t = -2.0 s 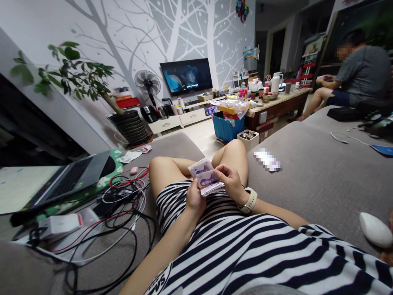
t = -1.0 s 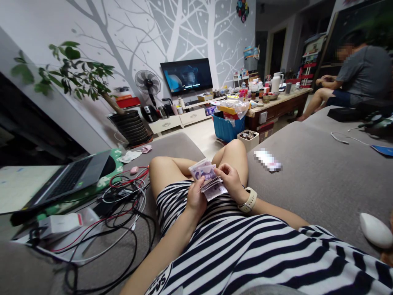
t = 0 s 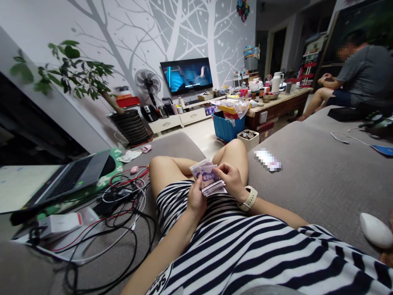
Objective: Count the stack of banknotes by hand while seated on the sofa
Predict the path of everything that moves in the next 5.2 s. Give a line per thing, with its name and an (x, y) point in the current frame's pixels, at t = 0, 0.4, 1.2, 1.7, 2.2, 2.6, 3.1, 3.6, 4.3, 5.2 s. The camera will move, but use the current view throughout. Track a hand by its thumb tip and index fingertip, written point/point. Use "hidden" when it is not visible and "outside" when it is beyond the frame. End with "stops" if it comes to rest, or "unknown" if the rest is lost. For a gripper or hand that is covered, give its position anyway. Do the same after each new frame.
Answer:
right hand: (214, 169)/(216, 174) (214, 172)/(216, 177) (215, 171)/(216, 174) (217, 168)/(218, 177) (215, 170)/(218, 175) (215, 170)/(218, 175) (214, 173)/(214, 174) (214, 173)/(214, 175) (211, 177)/(210, 174) (212, 173)/(218, 177)

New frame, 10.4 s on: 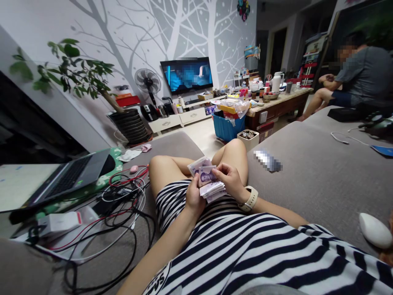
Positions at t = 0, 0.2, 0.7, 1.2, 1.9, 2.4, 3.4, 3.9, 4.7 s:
left hand: (199, 173)/(207, 169) (199, 173)/(208, 169) (201, 175)/(207, 175) (201, 175)/(207, 175) (200, 174)/(208, 172) (207, 176)/(210, 174) (201, 174)/(208, 172) (201, 174)/(207, 174) (202, 176)/(206, 176)

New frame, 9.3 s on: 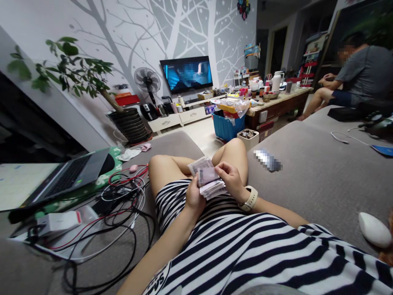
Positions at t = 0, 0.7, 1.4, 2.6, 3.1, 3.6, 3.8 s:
left hand: (200, 172)/(206, 170) (201, 173)/(207, 171) (207, 177)/(209, 174) unknown

